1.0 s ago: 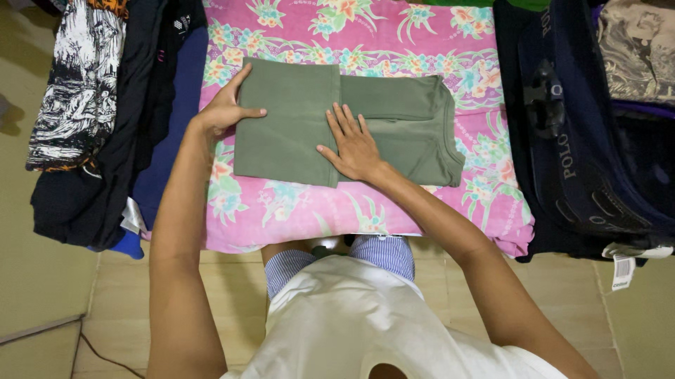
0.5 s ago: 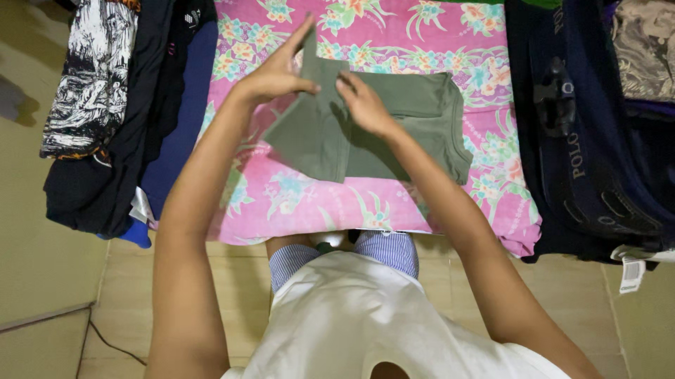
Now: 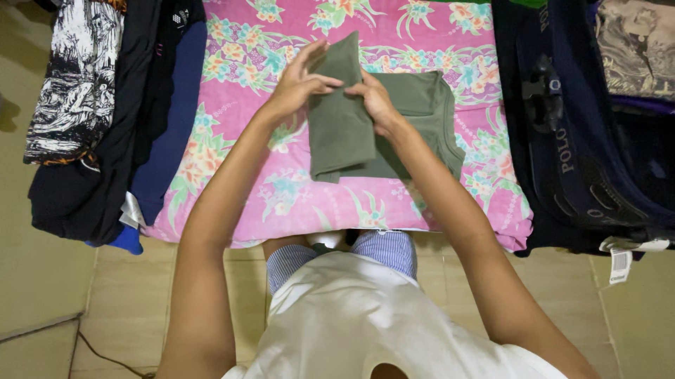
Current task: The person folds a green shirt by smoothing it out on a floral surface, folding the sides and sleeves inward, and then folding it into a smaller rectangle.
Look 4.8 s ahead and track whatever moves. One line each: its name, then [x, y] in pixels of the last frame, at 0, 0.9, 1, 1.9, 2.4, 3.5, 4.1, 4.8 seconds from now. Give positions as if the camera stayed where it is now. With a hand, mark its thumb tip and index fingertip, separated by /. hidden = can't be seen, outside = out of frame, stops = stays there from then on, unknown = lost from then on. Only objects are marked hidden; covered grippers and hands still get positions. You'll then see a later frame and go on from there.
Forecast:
green shirt: [378, 122] [415, 117] [415, 122] [413, 124] [413, 123] [416, 129] [411, 131] [406, 130]
left hand: [322, 86]/[323, 37] [384, 123]/[383, 89] [390, 126]/[390, 91] [376, 179]/[379, 162] [374, 182]/[378, 169] [383, 73]/[383, 71] [382, 73]/[378, 71] [382, 76]/[371, 76]
right hand: [350, 91]/[344, 65] [449, 106]/[455, 70] [453, 115]/[459, 84] [454, 164]/[461, 152] [456, 168]/[459, 169] [459, 87]/[462, 85] [454, 106]/[473, 99] [444, 166]/[461, 149]

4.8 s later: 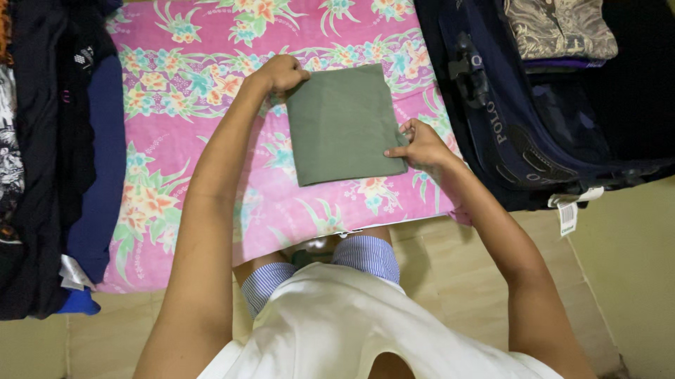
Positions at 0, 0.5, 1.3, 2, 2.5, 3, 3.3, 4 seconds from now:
green shirt: [344, 125] [335, 116] [307, 105] stops
left hand: [309, 76]/[299, 79] [272, 83]/[269, 88] [249, 132]/[245, 142] [250, 74]/[243, 79] [254, 79]/[228, 57] [280, 97]/[249, 68] stops
right hand: [387, 153]/[400, 132] [386, 120]/[391, 96] [345, 69]/[364, 44] [354, 57]/[359, 52] [352, 65]/[360, 39] [294, 92]/[304, 59] [330, 75]/[355, 46] [334, 126]/[342, 91]

